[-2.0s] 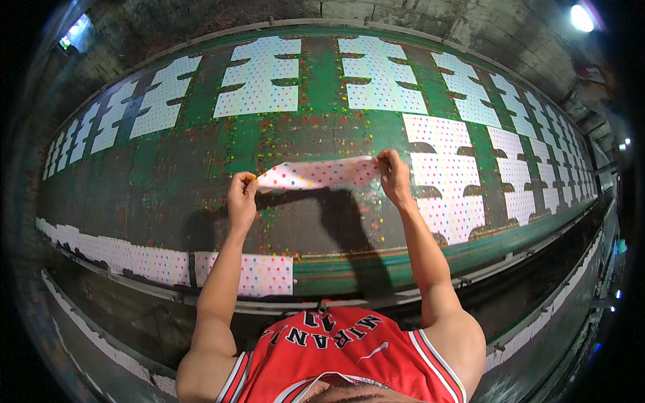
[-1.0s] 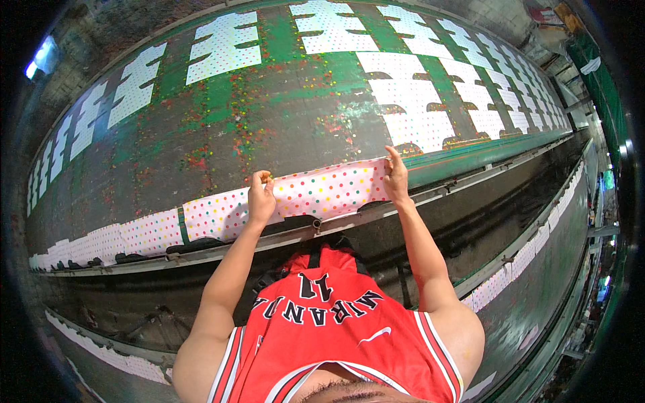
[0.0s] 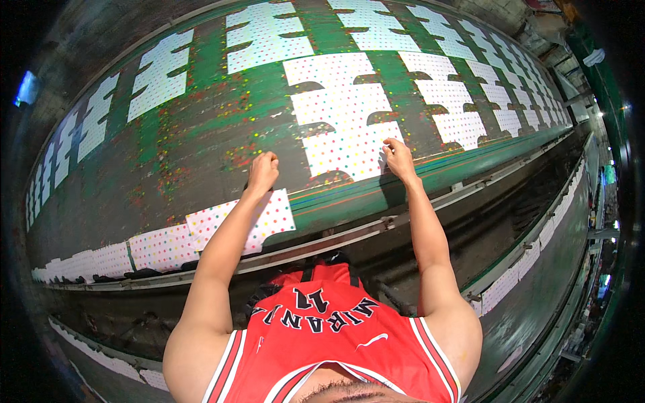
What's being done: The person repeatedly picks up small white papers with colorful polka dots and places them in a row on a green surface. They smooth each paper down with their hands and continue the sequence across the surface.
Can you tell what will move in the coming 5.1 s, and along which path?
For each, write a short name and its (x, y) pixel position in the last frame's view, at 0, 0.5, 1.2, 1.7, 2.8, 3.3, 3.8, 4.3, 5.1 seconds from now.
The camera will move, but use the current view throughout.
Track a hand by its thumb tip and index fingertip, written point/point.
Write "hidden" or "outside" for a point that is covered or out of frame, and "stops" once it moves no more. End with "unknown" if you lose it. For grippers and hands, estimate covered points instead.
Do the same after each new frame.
white polka-dot cutout: (353, 153) (354, 152) (373, 188) (353, 154) (331, 75) (350, 71) (363, 207) (348, 208) (351, 207)
white polka-dot cutout: (329, 71) (329, 71) (329, 71) (329, 71) (326, 81) (341, 78) (355, 204) (341, 203) hidden
left hand: (276, 161)/(274, 160) (301, 144)/(299, 142) (314, 214)/(313, 211) (283, 150)/(284, 145) (276, 75)/(274, 75) (288, 99)/(288, 97) (284, 202)/(282, 197) (273, 194)/(270, 192) (280, 112)/(276, 111)
right hand: (384, 147)/(384, 142) (391, 125)/(393, 123) (426, 156)/(427, 156) (407, 124)/(407, 118) (361, 61)/(362, 59) (392, 77)/(392, 76) (410, 167)/(409, 161) (393, 164)/(393, 156) (387, 105)/(387, 104)

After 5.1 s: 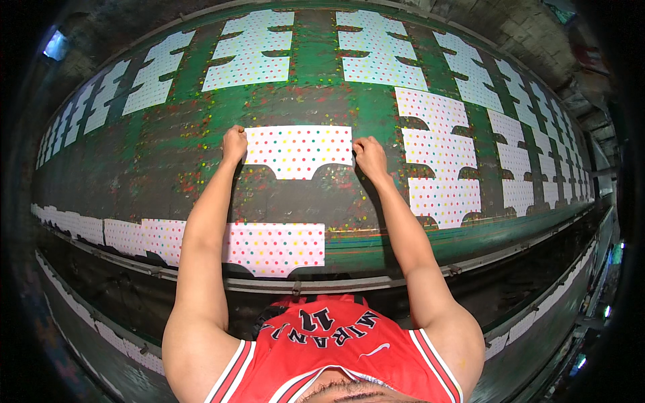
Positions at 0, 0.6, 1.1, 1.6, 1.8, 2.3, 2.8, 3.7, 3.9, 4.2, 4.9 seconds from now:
white polka-dot cutout: (298, 148) (299, 151) (293, 210) (316, 268) (339, 270) (427, 238) (443, 157) (442, 154) (451, 159) (441, 178) (378, 249)
white polka-dot cutout: (440, 151) (440, 151) (440, 151) (440, 151) (440, 151) (440, 151) (439, 153) (435, 157) (443, 160) (428, 174) (372, 245)
left hand: (244, 132)/(241, 130) (245, 140)/(244, 139) (230, 201)/(230, 201) (258, 231)/(258, 230) (281, 234)/(281, 233) (373, 199)/(373, 199) (394, 135)/(391, 133) (402, 145)/(403, 144) (399, 150)/(399, 149) (360, 170)/(358, 164) (315, 222)/(310, 213)
right hand: (356, 146)/(357, 144) (344, 130)/(347, 128) (366, 206)/(369, 207) (382, 258)/(384, 259) (398, 263)/(400, 263) (473, 225)/(473, 223) (475, 146)/(474, 144) (464, 138)/(465, 137) (476, 137)/(476, 138) (476, 172)/(478, 168) (424, 223)/(428, 214)

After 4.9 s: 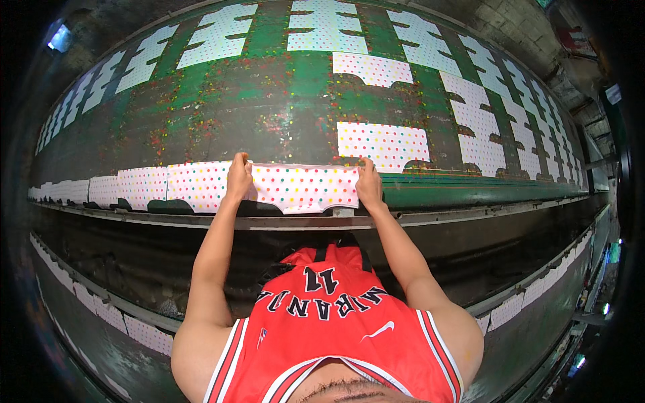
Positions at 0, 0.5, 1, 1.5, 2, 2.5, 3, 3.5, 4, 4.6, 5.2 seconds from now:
white polka-dot cutout: (383, 144) (383, 144) (384, 147) (387, 138) (377, 77) (371, 75) (390, 69) (413, 126) (414, 188) (399, 183) (410, 180)
white polka-dot cutout: (372, 69) (372, 69) (372, 69) (372, 69) (372, 69) (368, 76) (386, 71) (407, 127) (409, 187) (395, 183) (403, 182)
left hand: (250, 164)/(246, 156) (280, 146)/(276, 139) (331, 129)/(331, 125) (333, 129)/(333, 125) (323, 64)/(324, 62) (326, 61)/(325, 58) (338, 75)/(338, 75) (327, 104)/(325, 93) (352, 164)/(351, 158) (345, 161)/(341, 157) (402, 183)/(402, 177)
right hand: (361, 169)/(365, 160) (402, 156)/(405, 154) (419, 134)/(422, 134) (424, 126)/(426, 125) (412, 70)/(412, 70) (404, 69)/(404, 68) (427, 80)/(428, 79) (468, 120)/(472, 117) (465, 173)/(469, 165) (436, 163)/(439, 155) (438, 179)/(441, 169)

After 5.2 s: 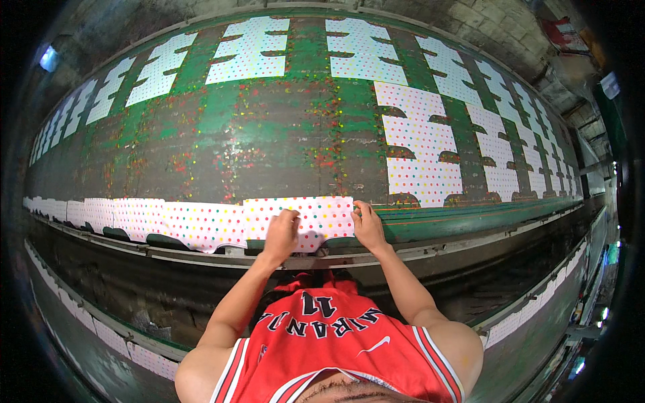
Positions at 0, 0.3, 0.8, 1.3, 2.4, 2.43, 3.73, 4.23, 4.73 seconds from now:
white polka-dot cutout: (424, 181) (424, 181) (424, 181) (424, 181) (429, 188) (430, 187) (402, 107) (425, 111) (429, 193)
white polka-dot cutout: (410, 101) (410, 101) (410, 101) (410, 101) (410, 101) (410, 101) (403, 105) (429, 107) (436, 192)
left hand: (298, 223)/(297, 217) (314, 236)/(317, 228) (317, 241)/(320, 233) (350, 196)/(350, 192) (384, 172)/(382, 171) (384, 169)/(382, 169) (361, 85)/(358, 86) (385, 109)/(384, 109) (371, 180)/(368, 174)
right hand: (353, 215)/(357, 202) (350, 229)/(354, 219) (353, 227)/(355, 219) (407, 212)/(406, 206) (460, 176)/(463, 175) (461, 174)/(464, 173) (429, 98)/(430, 96) (458, 128)/(458, 127) (471, 190)/(471, 186)

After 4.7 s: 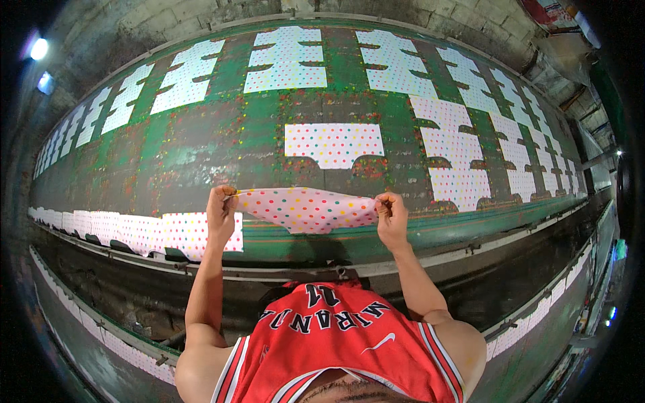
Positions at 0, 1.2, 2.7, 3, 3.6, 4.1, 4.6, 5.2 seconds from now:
white polka-dot cutout: (307, 209) (305, 237) stops
white polka-dot cutout: (334, 143) (334, 143) (341, 160) (355, 202) (422, 214) (450, 165) (444, 151) (456, 154)
left hand: (236, 197)/(232, 191) (263, 190)/(261, 186) (289, 170)/(287, 170) (295, 196)/(296, 195) (368, 182)/(370, 181) (410, 143)/(408, 142) (404, 133)/(404, 131) (435, 149)/(436, 147)
right hand: (378, 203)/(380, 197) (395, 200)/(399, 192) (393, 143)/(392, 140) (413, 206)/(414, 203) (472, 212)/(473, 210) (483, 154)/(483, 153) (470, 139)/(468, 137) (470, 137)/(471, 134)

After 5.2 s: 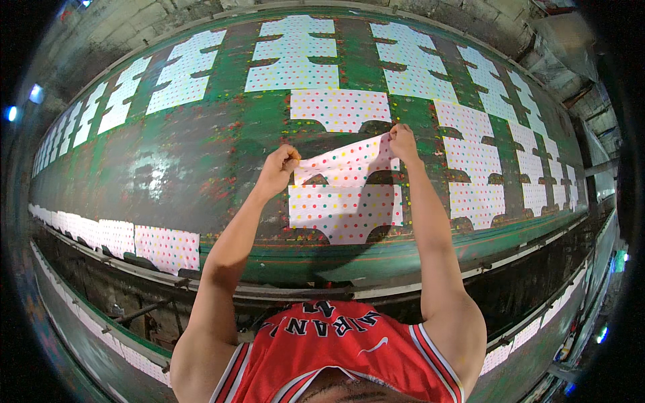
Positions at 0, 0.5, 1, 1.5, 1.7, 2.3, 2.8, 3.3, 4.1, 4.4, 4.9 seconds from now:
white polka-dot cutout: (345, 164) (272, 210) (254, 257) (260, 258) stops
white polka-dot cutout: (345, 167) (273, 209) (255, 255) hidden hidden hidden hidden hidden hidden hidden hidden
white polka-dot cutout: (345, 211) (345, 211) (345, 211) (345, 211) (345, 211) (346, 210) (347, 169) (339, 113) (348, 110) (366, 180) (378, 273)
white polka-dot cutout: (340, 108) (340, 108) (340, 108) (340, 108) (340, 108) (340, 108) (340, 108) (337, 113) (344, 109) (361, 179) (376, 268)
left hand: (293, 162)/(294, 159) (199, 201)/(193, 192) (199, 234)/(196, 226) (221, 220)/(220, 216) (257, 203)/(258, 201) (285, 192)/(286, 188) (281, 151)/(279, 150) (284, 99)/(285, 98) (293, 124)/(292, 121) (286, 181)/(284, 175) (307, 251)/(302, 242)
right hand: (392, 136)/(394, 132) (360, 197)/(362, 191) (311, 239)/(312, 230) (355, 227)/(358, 219) (384, 208)/(385, 206) (392, 186)/(396, 183) (397, 148)/(398, 143) (381, 97)/(383, 96) (393, 117)/(394, 114) (425, 174)/(427, 171) (443, 246)/(448, 239)

